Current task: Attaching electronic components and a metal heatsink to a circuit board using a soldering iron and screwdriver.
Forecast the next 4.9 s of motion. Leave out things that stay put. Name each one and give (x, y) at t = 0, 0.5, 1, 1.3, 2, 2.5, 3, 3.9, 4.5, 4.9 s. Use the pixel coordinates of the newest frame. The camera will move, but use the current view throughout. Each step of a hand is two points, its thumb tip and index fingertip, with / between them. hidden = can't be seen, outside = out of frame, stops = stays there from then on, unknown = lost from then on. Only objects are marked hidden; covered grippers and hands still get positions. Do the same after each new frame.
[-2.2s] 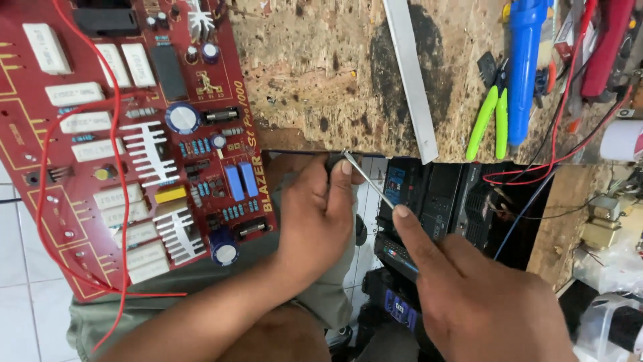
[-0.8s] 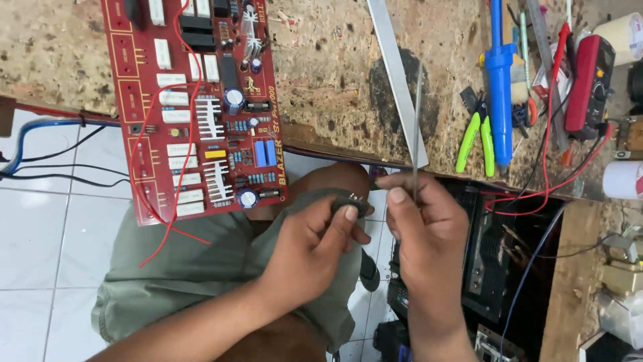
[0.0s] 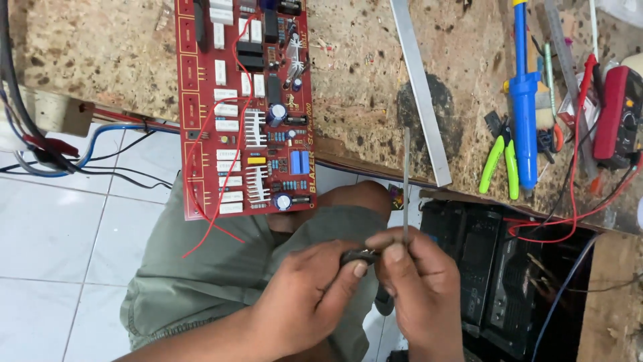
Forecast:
red circuit board: (244, 82) (244, 82) (244, 82) (244, 82) (216, 69) (249, 96) (237, 75) (252, 99) (257, 122) (244, 124)
yellow-handled screwdriver: (406, 216) (438, 115) stops
black power transistor with metal back: (360, 256) (314, 273) (295, 266) (293, 273) (243, 115) (245, 109) (221, 110) (297, 142) (327, 181) (344, 184)
left hand: (358, 268)/(364, 258) (316, 284)/(335, 254) (289, 278)/(291, 286) (221, 303)/(259, 284) (157, 146)/(186, 137) (214, 190)/(228, 187) (190, 149)/(209, 134) (206, 149)/(221, 142) (227, 173)/(239, 164) (194, 142)/(200, 131)
right hand: (397, 244)/(374, 235) (448, 120)/(450, 101) (304, 294)/(301, 259) (302, 285)/(296, 248) (235, 121)/(255, 97) (236, 133)/(251, 72) (223, 135)/(217, 78) (286, 166)/(320, 119) (318, 204)/(345, 167) (333, 202)/(367, 170)

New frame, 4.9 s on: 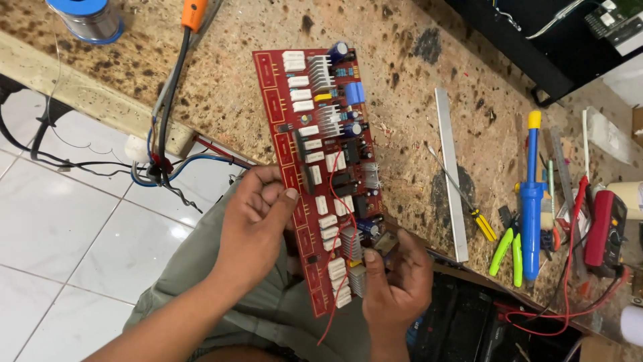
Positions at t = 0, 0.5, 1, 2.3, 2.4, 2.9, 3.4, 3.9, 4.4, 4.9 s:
red circuit board: (323, 181) (314, 186) (319, 222) (370, 303) (367, 303) (364, 305) (366, 309) (364, 307) (362, 305) (359, 297)
black power transistor with metal back: (385, 244) (408, 238) (416, 301) (397, 297) (393, 298) (391, 299) (395, 315) (394, 312) (393, 307) (388, 308)
left hand: (291, 190)/(293, 180) (263, 172)/(281, 138) (258, 208)/(312, 173) (387, 348)/(403, 285) (384, 346)/(400, 283) (377, 342)/(395, 286) (383, 352)/(393, 288) (379, 346)/(391, 286) (376, 343)/(386, 280) (363, 339)/(371, 278)
right hand: (373, 258)/(407, 237) (399, 247)/(427, 231) (407, 312)/(434, 294) (393, 322)/(421, 282) (390, 323)/(417, 284) (387, 323)/(413, 285) (389, 332)/(411, 306) (387, 327)/(410, 304) (393, 324)/(402, 291) (390, 323)/(397, 294)

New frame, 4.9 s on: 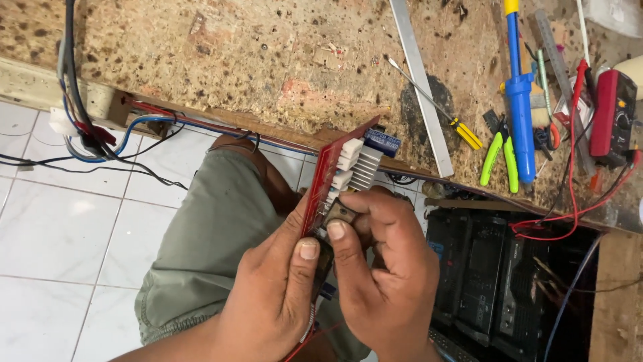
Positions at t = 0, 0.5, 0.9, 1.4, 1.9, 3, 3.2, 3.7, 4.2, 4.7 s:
red circuit board: (320, 216) (329, 213) (324, 215) (311, 234) (317, 236) (332, 186) (332, 186) (330, 188) (332, 193) (316, 212)
black power transistor with metal back: (339, 214) (343, 218) (340, 215) (254, 169) (275, 177) (341, 196) (342, 197) (341, 198) (349, 199) (450, 236)
left hand: (308, 244)/(318, 188) (322, 254)/(319, 193) (313, 243)/(319, 187) (234, 178)/(266, 152) (249, 191)/(281, 163) (315, 228)/(317, 175) (316, 232)/(320, 177) (315, 230)/(314, 177) (316, 231)/(322, 183) (268, 161)/(300, 140)
right hand: (340, 227)/(348, 199) (345, 233)/(355, 207) (342, 235)/(353, 195) (400, 297)/(432, 255) (390, 282)/(414, 243) (352, 204)/(354, 222) (352, 205)/(355, 225) (351, 210)/(353, 227) (350, 212)/(357, 229) (448, 246)/(432, 250)

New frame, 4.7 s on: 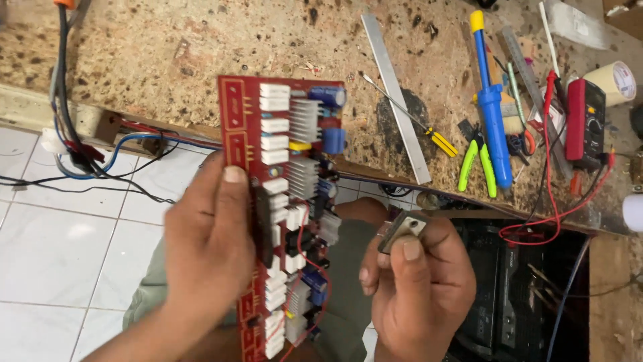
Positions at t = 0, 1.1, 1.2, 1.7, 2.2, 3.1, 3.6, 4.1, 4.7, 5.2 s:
red circuit board: (286, 216) (198, 82) (195, 87) (219, 77) stops
yellow-handled screwdriver: (414, 119) (414, 119) (414, 119) (414, 119) (416, 116) (423, 171) (436, 154) (424, 178) (432, 159) (423, 169)
black power transistor with metal back: (404, 230) (375, 169) (370, 160) (365, 148) (363, 141) (363, 144) (365, 146) (375, 161) (364, 144) (364, 151)
left hand: (231, 166)/(265, 148) outside outside (317, 130)/(300, 127) (366, 151)/(365, 139) (353, 158)/(356, 144) (341, 165)/(359, 150) (343, 178)/(357, 162) (341, 157)/(356, 146) (338, 165)/(359, 152)
right hand: (404, 241)/(394, 247) (369, 179)/(363, 189) (366, 170)/(358, 179) (378, 169)/(356, 183) (434, 125)/(429, 109) (450, 178)/(422, 152) (462, 165)/(424, 137) (449, 199)/(414, 160) (476, 172)/(425, 141) (454, 187)/(415, 151)

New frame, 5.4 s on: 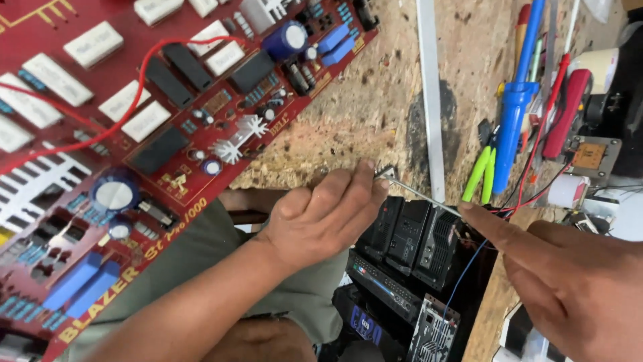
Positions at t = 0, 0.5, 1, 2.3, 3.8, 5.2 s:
yellow-handled screwdriver: (460, 214) (461, 200) (457, 197) (465, 187) (451, 195) (473, 124)
black power transistor with metal back: (386, 175) (386, 174) (387, 172) (384, 176) (382, 176) (386, 189)
left hand: (353, 199)/(382, 187) (350, 197)/(382, 185) (359, 200)/(381, 181) (355, 197)/(381, 183) (363, 203)/(379, 182) (393, 209)/(388, 203)
right hand: (505, 280)/(472, 209) (520, 238)/(466, 187) (524, 240)/(460, 187) (523, 223)/(461, 175) (504, 251)/(447, 178) (474, 132)/(481, 115)

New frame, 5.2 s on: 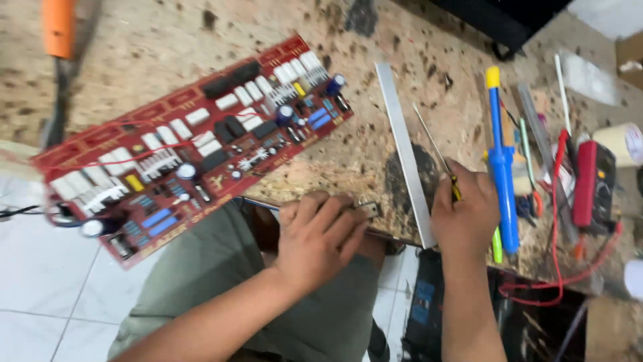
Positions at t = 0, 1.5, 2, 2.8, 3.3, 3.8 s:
black power transistor with metal back: (368, 210) (378, 268) (383, 289) (371, 275) (375, 231) hidden
left hand: (368, 221)/(364, 215) (379, 277)/(371, 270) (375, 295)/(370, 296) (364, 291)/(356, 274) (341, 270)/(344, 259) (149, 303)/(170, 280)
right hand: (450, 176)/(449, 162) (386, 272)/(383, 254) (393, 294)/(385, 282) (384, 281)/(374, 262) (384, 234)/(381, 218) (371, 194)/(357, 183)

